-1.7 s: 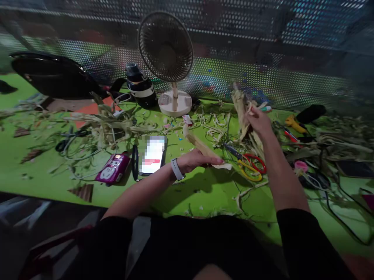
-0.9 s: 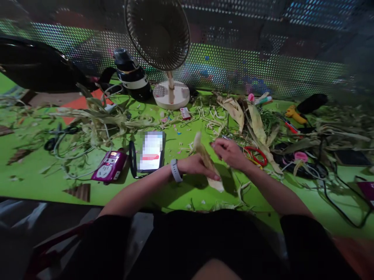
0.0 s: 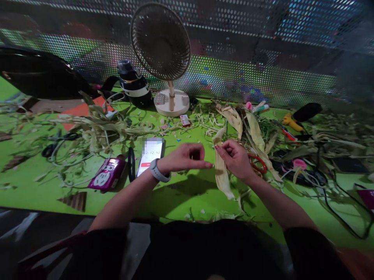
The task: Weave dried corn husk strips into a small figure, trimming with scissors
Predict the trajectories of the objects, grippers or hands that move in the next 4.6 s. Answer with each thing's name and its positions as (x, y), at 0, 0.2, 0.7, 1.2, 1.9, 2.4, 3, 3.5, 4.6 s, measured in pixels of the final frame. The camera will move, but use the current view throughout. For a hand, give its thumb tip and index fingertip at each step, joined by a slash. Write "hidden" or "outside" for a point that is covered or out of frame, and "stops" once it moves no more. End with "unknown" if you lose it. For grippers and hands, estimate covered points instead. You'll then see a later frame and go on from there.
pale corn husk strip: (221, 167) (215, 171) (214, 171) (216, 163) (214, 155) (211, 159) (211, 160) (211, 158) (205, 145)
left hand: (212, 171)/(206, 167) (211, 150)/(209, 151) (197, 131)/(197, 137) (215, 158)/(211, 160) (212, 155)/(212, 159) (213, 158)/(207, 165) (213, 159)/(204, 165) (210, 158)/(206, 163) (207, 146)/(208, 144)
right hand: (216, 148)/(221, 153) (210, 157)/(213, 160) (205, 160)/(211, 163) (210, 151)/(217, 153) (210, 150)/(212, 155) (210, 153)/(214, 158) (211, 160)/(211, 162) (211, 159)/(216, 164) (218, 142)/(218, 153)

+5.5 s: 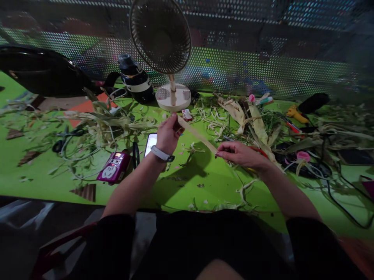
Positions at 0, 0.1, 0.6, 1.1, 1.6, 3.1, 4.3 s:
pale corn husk strip: (198, 135) (197, 134) (204, 127) (190, 136) (184, 137) (213, 133) (221, 146)
yellow-handled scissors: hidden hidden hidden (248, 160) (246, 158) (252, 152) (244, 160)
left hand: (177, 112)/(178, 118) (173, 110)/(175, 116) (217, 144)/(216, 141) (206, 134)/(201, 135) (202, 130)/(198, 133) (234, 136)/(226, 137) (217, 157)/(217, 174)
right hand: (216, 153)/(217, 156) (218, 153)/(219, 155) (216, 148)/(217, 149) (245, 148)/(247, 148) (251, 161)/(250, 154) (241, 148)/(245, 151) (232, 133)/(235, 138)

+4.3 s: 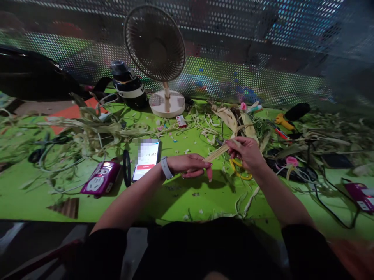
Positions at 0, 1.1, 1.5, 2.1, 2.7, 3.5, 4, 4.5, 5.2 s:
pale corn husk strip: (216, 153) (215, 123) (215, 130) (207, 130) (203, 131) (219, 134) (218, 136) (218, 139) (239, 151)
left hand: (213, 165)/(212, 182) (215, 148)/(214, 153) (217, 152)/(212, 145) (211, 143)/(210, 151) (210, 145)/(211, 148) (215, 152)/(211, 155) (214, 152)/(213, 152) (216, 154)/(215, 155) (217, 158)/(215, 155)
right hand: (227, 141)/(230, 145) (215, 157)/(214, 160) (212, 161)/(210, 163) (217, 158)/(215, 146) (213, 154)/(214, 153) (215, 157)/(213, 154) (215, 154)/(217, 154) (216, 155)/(217, 146) (215, 152)/(215, 145)

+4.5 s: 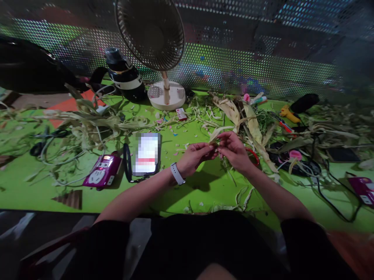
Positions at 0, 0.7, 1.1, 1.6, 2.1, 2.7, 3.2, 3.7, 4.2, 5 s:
pale corn husk strip: (219, 132) (241, 145) (237, 135) (239, 145) (241, 154) (240, 145) (239, 141) (242, 140) (240, 139) (227, 128)
right hand: (217, 148)/(218, 139) (216, 145)/(216, 138) (220, 151)/(219, 147) (220, 152)/(217, 148) (219, 147)/(218, 147) (217, 149)/(217, 149) (219, 148)/(219, 144) (219, 149)/(217, 150) (217, 149)/(214, 148) (217, 146)/(219, 141)

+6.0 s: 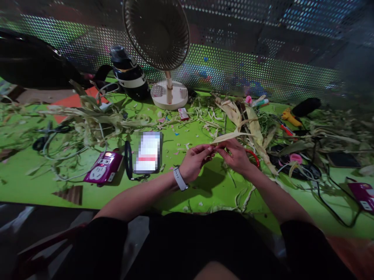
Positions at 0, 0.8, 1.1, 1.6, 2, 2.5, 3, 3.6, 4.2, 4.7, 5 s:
pale corn husk strip: (228, 136) (235, 144) (231, 138) (231, 138) (237, 140) (236, 143) (235, 142) (234, 140) (229, 149) (221, 131) (219, 128)
left hand: (215, 148)/(214, 148) (215, 149)/(214, 151) (218, 150)/(214, 154) (217, 149)/(215, 149) (215, 147)/(214, 142) (214, 147)/(214, 144) (212, 150)/(213, 143) (210, 150)/(213, 143) (212, 146)/(203, 131) (214, 146)/(212, 144) (216, 150)/(212, 149)
right hand: (217, 149)/(216, 149) (217, 147)/(217, 149) (217, 146)/(218, 146) (218, 144)/(220, 148) (218, 142)/(222, 151) (216, 144)/(221, 150) (218, 143)/(221, 150) (219, 143)/(222, 152) (210, 148)/(208, 150) (214, 149)/(217, 151) (215, 152)/(217, 153)

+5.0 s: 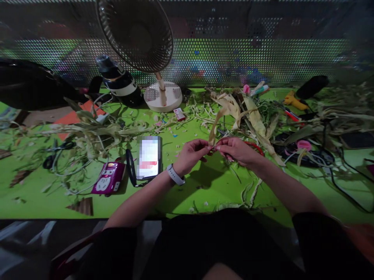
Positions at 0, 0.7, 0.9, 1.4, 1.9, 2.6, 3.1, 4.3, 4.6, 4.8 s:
pale corn husk strip: (215, 124) (224, 150) (216, 133) (208, 138) (205, 133) (219, 121) (208, 116) (210, 121) (212, 120) (217, 126)
left hand: (214, 148)/(211, 147) (208, 145)/(207, 144) (204, 143)/(205, 141) (206, 147)/(206, 145) (208, 148)/(209, 146) (215, 149)/(212, 149) (209, 146)/(208, 144) stops
right hand: (214, 150)/(216, 151) (215, 144)/(215, 146) (215, 149)/(213, 145) (218, 149)/(214, 148) (217, 149)/(214, 148) (217, 147)/(216, 132) (216, 148)/(213, 143) (214, 148)/(211, 147) stops

